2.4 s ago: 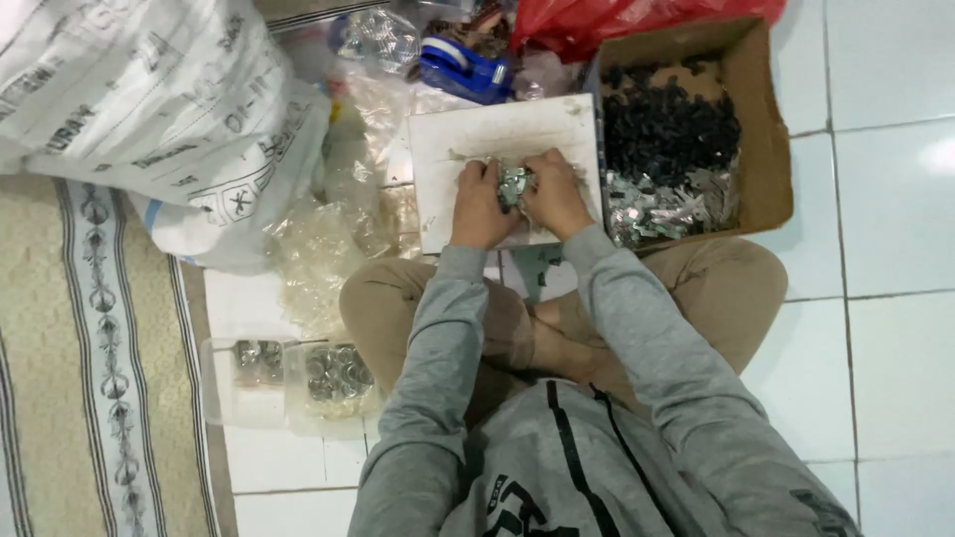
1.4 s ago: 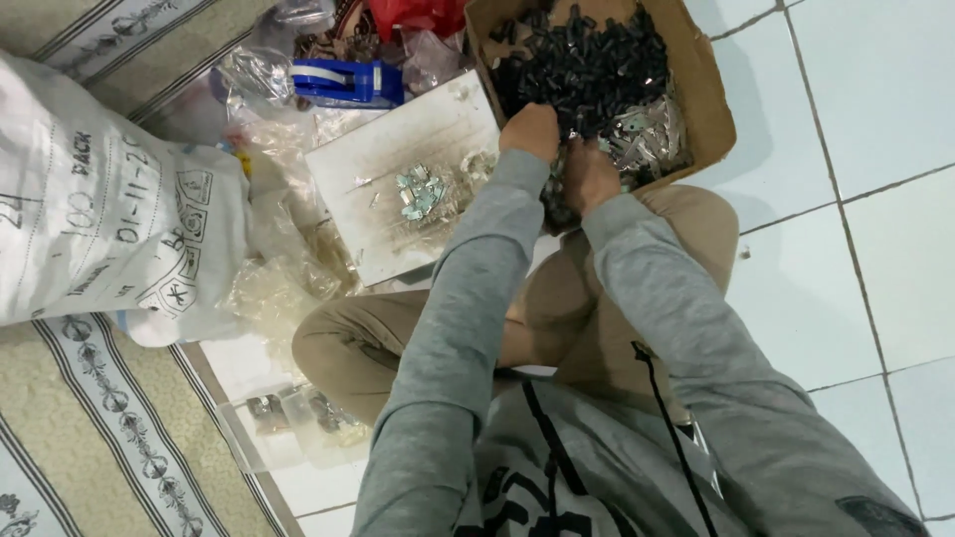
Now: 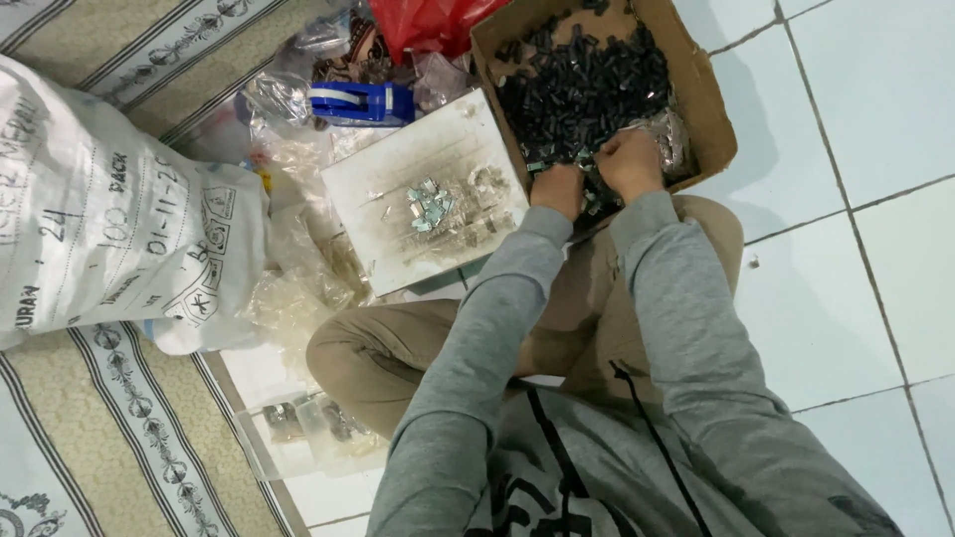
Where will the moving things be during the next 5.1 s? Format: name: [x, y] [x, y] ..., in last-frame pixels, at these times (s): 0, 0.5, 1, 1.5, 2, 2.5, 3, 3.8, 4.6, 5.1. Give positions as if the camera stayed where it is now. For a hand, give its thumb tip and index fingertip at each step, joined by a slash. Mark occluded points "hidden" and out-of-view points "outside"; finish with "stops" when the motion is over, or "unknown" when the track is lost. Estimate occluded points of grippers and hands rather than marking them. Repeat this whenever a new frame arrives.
few small silver metal clips: hidden hidden hidden [558, 150] [569, 133] [565, 142] [558, 145] [423, 183] hidden hidden
left hand: [570, 184]/[570, 191] [572, 167]/[574, 172] [561, 153]/[565, 152] [552, 150]/[567, 141] [552, 139]/[565, 131] [568, 138]/[567, 134] [547, 137]/[553, 128] [406, 199]/[407, 178] [389, 197]/[380, 183] [356, 211]/[354, 206]
right hand: [605, 147]/[601, 148] [610, 147]/[611, 150] [577, 161]/[597, 168] [573, 161]/[581, 159] [568, 145]/[575, 143] [574, 156]/[575, 137] [569, 148]/[567, 136] [445, 175]/[430, 168] [451, 186]/[441, 167] [453, 180]/[439, 162]

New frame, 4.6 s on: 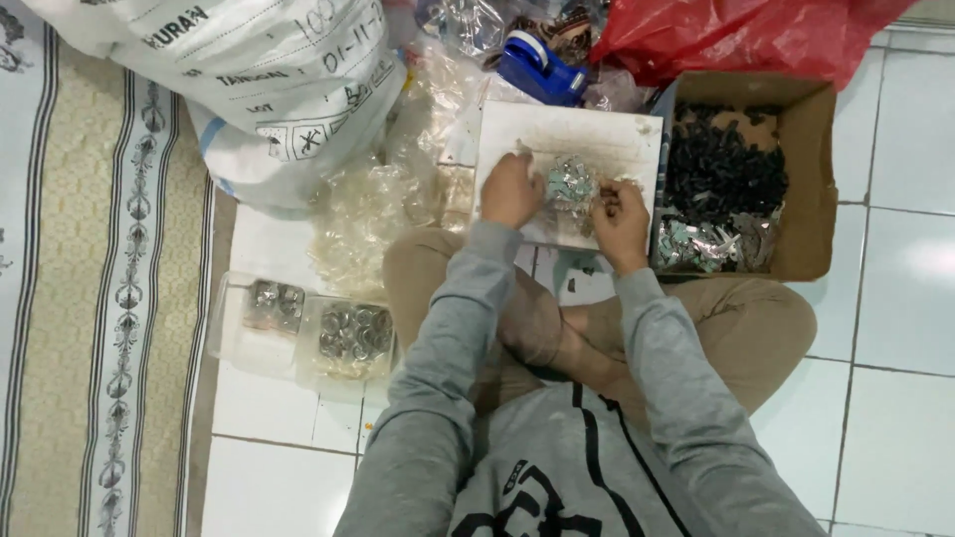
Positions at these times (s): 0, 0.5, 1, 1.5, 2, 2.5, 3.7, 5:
small clear plastic bag: hidden hidden hidden hidden [493, 175] [546, 224] [583, 199] [589, 199]
left hand: [537, 178]/[530, 162] [459, 173]/[456, 167] [454, 169]/[451, 167] [455, 153]/[455, 157] [501, 159]/[502, 160] [545, 234]/[532, 209] [584, 198]/[579, 197] [584, 194]/[581, 203]
right hand: [601, 200]/[602, 180] [603, 197]/[600, 176] [606, 199]/[604, 182] [613, 189]/[612, 174] [599, 196]/[601, 185] [578, 227]/[576, 222] [593, 188]/[592, 184] [596, 199]/[610, 166]

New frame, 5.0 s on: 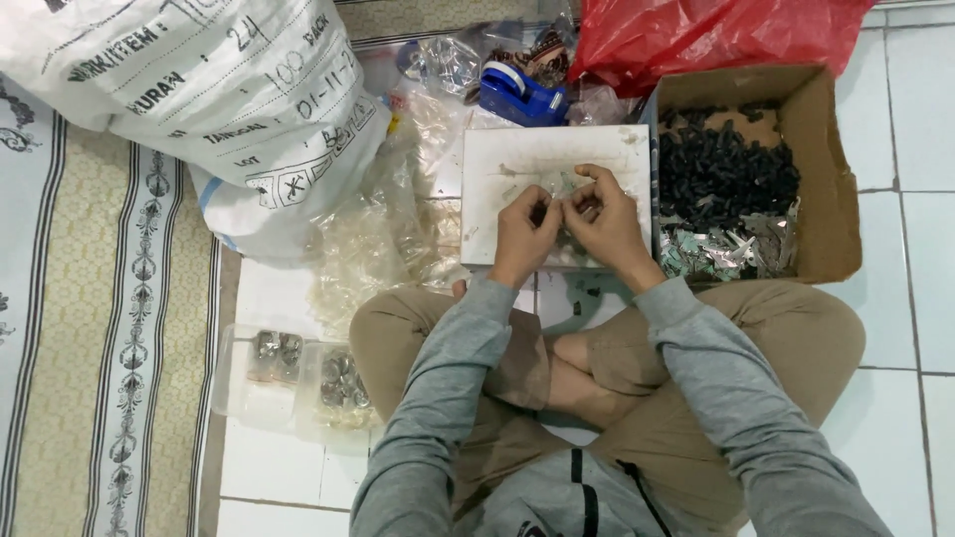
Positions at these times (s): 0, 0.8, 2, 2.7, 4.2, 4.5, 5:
small clear plastic bag: [560, 206] [559, 205] [564, 207] [522, 189] [546, 202] [545, 203] [537, 195]
left hand: [554, 202]/[553, 211] [561, 195]/[558, 192] [576, 225]/[569, 182] [542, 194]/[527, 162] [569, 216]/[550, 184] [567, 212]/[551, 183] [561, 201]/[541, 173]
right hand: [566, 205]/[575, 171] [572, 213]/[574, 173] [585, 200]/[587, 165] [576, 213]/[588, 174] [569, 178]/[571, 165] [557, 185]/[557, 174] [598, 214]/[608, 185]

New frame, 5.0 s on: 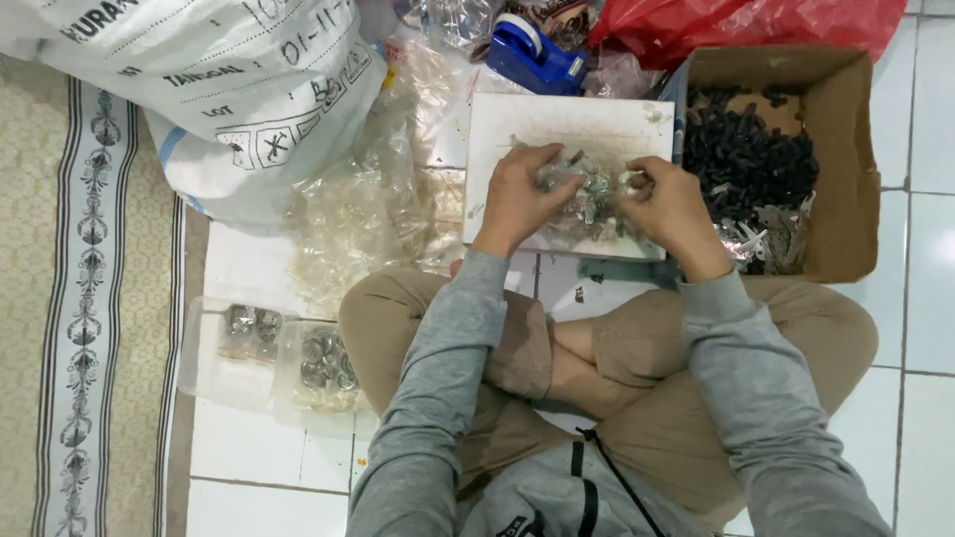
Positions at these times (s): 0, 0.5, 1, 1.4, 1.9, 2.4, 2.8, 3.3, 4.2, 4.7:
small clear plastic bag: [555, 175] [553, 174] [555, 177] [558, 180] [571, 187] [548, 172] [536, 175] [542, 175] [555, 176] [554, 179]
left hand: [581, 183]/[560, 149] [579, 182]/[558, 149] [577, 186]/[555, 157] [575, 196]/[560, 162] [594, 201]/[581, 164] [577, 178]/[556, 148] [558, 187]/[536, 148] [560, 189]/[542, 149] [577, 190]/[559, 148] [579, 192]/[568, 145]
right hand: [618, 199]/[630, 168] [599, 195]/[601, 163] [589, 193]/[585, 173] [593, 188]/[594, 182] [596, 155]/[595, 156] [615, 171]/[615, 153] [548, 202]/[565, 155] [573, 177]/[567, 176] [577, 152]/[578, 139] [582, 159]/[589, 133]

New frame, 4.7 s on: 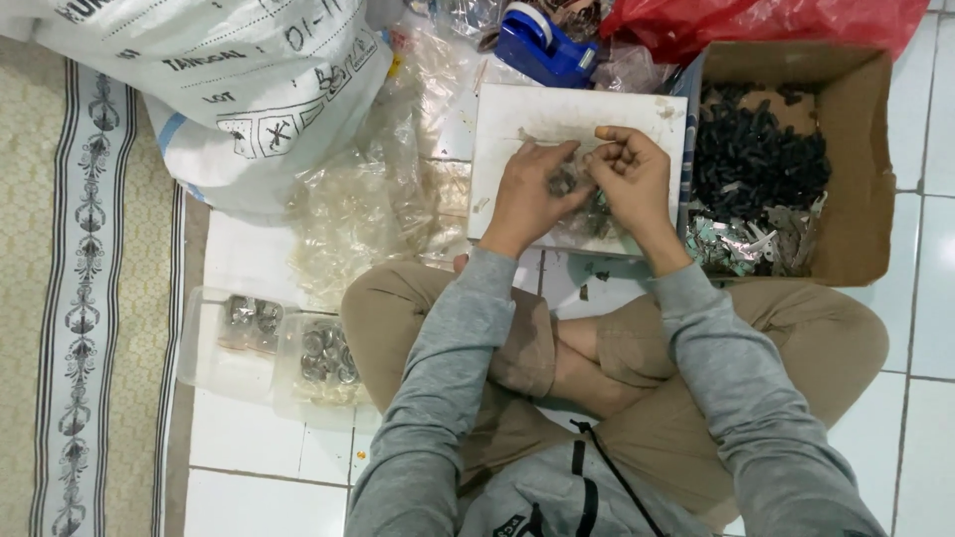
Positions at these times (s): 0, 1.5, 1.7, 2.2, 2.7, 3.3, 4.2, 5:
small clear plastic bag: [563, 178] [562, 177] [565, 174] [537, 161] [543, 168] [552, 171] [565, 179] [539, 166]
left hand: [588, 191]/[578, 143] [590, 188]/[572, 151] [593, 188]/[574, 150] [572, 166]/[544, 132] [578, 170]/[548, 139] [582, 176]/[556, 147] [591, 187]/[575, 153] [570, 167]/[544, 135]
right hand: [591, 157]/[599, 131] [613, 145]/[612, 139] [594, 151]/[597, 142] [601, 195]/[603, 164] [577, 192]/[582, 163] [595, 184]/[591, 179] [606, 149]/[598, 134] [581, 188]/[565, 181]

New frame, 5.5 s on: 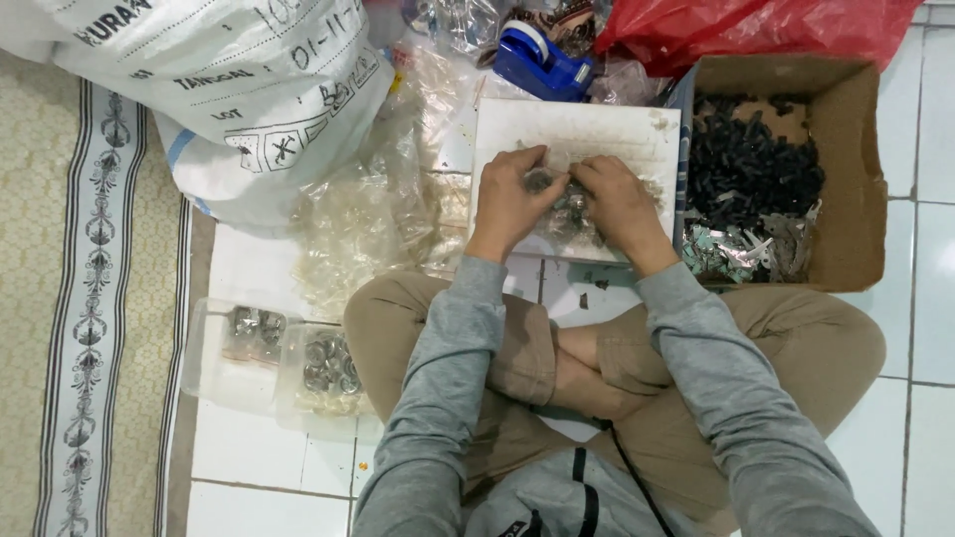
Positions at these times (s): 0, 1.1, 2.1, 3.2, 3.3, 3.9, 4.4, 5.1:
small clear plastic bag: [540, 178] [556, 180] [539, 172] [574, 190] [568, 186] [544, 173] [547, 178] [565, 185]
left hand: [567, 179]/[544, 151] [587, 184]/[566, 154] [571, 178]/[551, 155] [594, 204]/[585, 168] [594, 195]/[582, 164] [570, 175]/[553, 149] [574, 179]/[556, 154] [584, 194]/[572, 162]
right hand: [587, 185]/[571, 174] [595, 157]/[583, 133] [575, 194]/[576, 181] [604, 169]/[600, 156] [617, 156]/[607, 144] [591, 201]/[590, 181] [587, 206]/[586, 176] [607, 162]/[614, 149]

